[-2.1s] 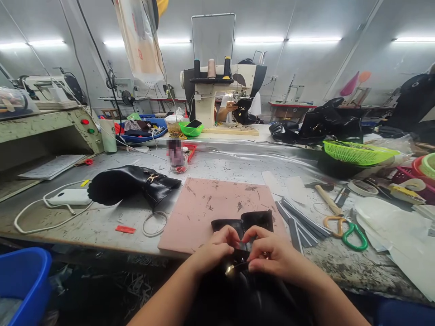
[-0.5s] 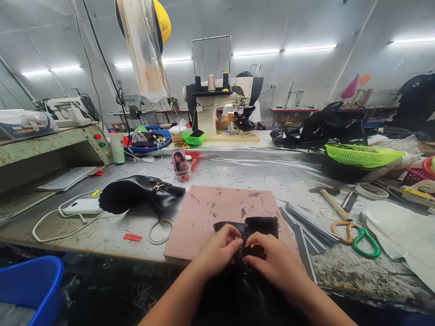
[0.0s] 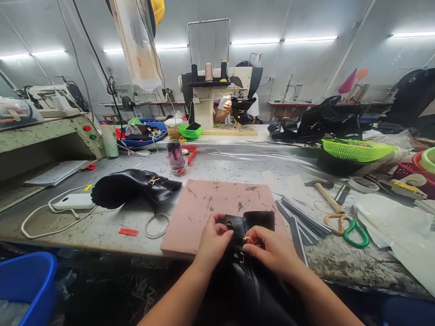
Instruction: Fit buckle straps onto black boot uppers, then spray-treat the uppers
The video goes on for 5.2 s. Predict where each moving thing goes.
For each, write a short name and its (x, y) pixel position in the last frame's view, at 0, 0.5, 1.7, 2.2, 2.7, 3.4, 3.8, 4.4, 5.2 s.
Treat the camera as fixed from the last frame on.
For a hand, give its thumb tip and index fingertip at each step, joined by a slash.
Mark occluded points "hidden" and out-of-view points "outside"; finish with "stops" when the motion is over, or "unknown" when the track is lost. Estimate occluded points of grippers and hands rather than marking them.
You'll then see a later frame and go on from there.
left hand: (232, 231)/(225, 218) (231, 229)/(231, 216) (236, 236)/(238, 235) (238, 239)/(243, 242) (237, 239)/(240, 243) (230, 241)/(234, 244) (237, 241)/(240, 242) (236, 246)/(241, 238) (244, 243)/(241, 236)
right hand: (246, 244)/(248, 245) (244, 246)/(240, 241) (251, 247)/(248, 236) (246, 242)/(246, 237) (246, 247)/(241, 239) (246, 243)/(242, 239) (247, 248)/(248, 241) (244, 250)/(245, 240) (246, 237)/(248, 233)

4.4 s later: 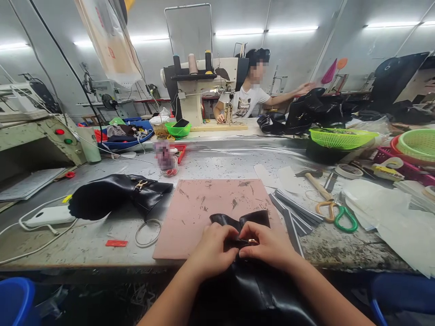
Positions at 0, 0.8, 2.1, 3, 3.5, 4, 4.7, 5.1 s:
black boot upper with gold buckle: (251, 272) (252, 269) (245, 266) (249, 269) (255, 274) (259, 273) (259, 271) (263, 271)
left hand: (233, 249)/(238, 240) (240, 245)/(237, 237) (245, 254)/(244, 244) (238, 251)/(239, 243) (239, 249)/(240, 242) (248, 252)/(244, 244) (249, 249)/(253, 244) (254, 248)/(257, 235)
right hand: (241, 253)/(242, 241) (242, 240)/(244, 234) (254, 261)/(262, 267) (247, 249)/(250, 246) (250, 254)/(249, 248) (252, 249)/(253, 244) (270, 257)/(247, 237) (272, 255)/(250, 233)

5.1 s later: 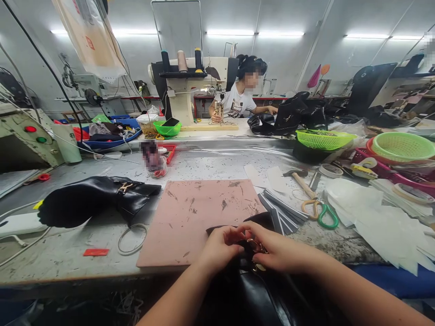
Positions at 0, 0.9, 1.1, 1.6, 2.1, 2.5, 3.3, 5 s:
black boot upper with gold buckle: (250, 276) (248, 276) (248, 274) (246, 273) (244, 275) (244, 280) (237, 234) (210, 210)
left hand: (242, 253)/(245, 239) (245, 254)/(244, 254) (250, 258)/(249, 253) (252, 260)/(244, 256) (237, 240)/(241, 251) (249, 248)/(241, 253) (180, 244)/(176, 222) unknown
right hand: (259, 259)/(238, 237) (256, 256)/(265, 265) (252, 263)/(255, 276) (253, 267)/(264, 285) (254, 253)/(257, 263) (249, 266)/(259, 283) (229, 248)/(224, 232) (258, 170)/(257, 169)

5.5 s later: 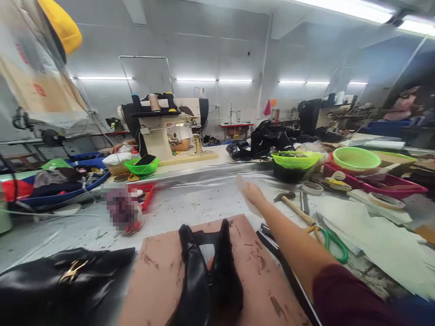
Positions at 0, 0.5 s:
black boot upper with gold buckle: (211, 276) (205, 291)
white reinforcement sheet: (247, 194) outside
right hand: (243, 189)/(243, 189) outside

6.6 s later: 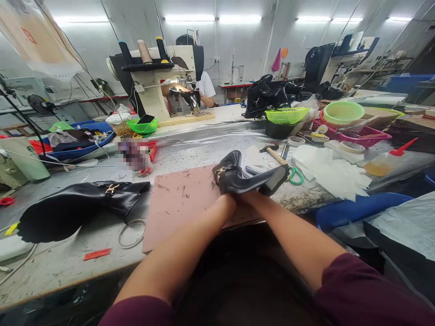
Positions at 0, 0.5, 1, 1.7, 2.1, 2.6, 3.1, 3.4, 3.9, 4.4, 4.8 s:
black boot upper with gold buckle: hidden (245, 179) (230, 178) (195, 176) (192, 179) (205, 185) (202, 192) (204, 192) (202, 192) (220, 203) (216, 210)
dark strip with white edge: hidden hidden hidden (261, 198) (261, 198) (261, 198) (261, 198) (261, 198) (261, 198) (254, 198) (246, 199)

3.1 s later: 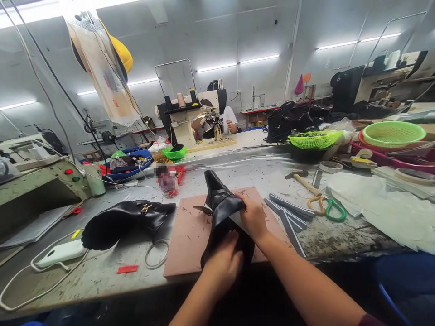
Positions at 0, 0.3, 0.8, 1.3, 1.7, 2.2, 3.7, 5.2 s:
black boot upper with gold buckle: (224, 217) (226, 217) (224, 217) (242, 231) (238, 239) (231, 239) (220, 248) (220, 259)
dark strip with white edge: (291, 234) (291, 234) (291, 234) (280, 233) (271, 232) (257, 231) hidden hidden
left hand: (243, 253)/(240, 234) (257, 279)/(246, 243) (252, 292)/(253, 248) (231, 249)/(233, 229) (230, 232)/(230, 230) (248, 237)/(248, 236) (178, 254)/(174, 253) (187, 245)/(192, 252)
right hand: (242, 206)/(232, 195) (239, 200)/(235, 200) (239, 207)/(229, 196) (265, 222)/(257, 205) (286, 217)/(282, 210) (266, 228)/(263, 231) unknown

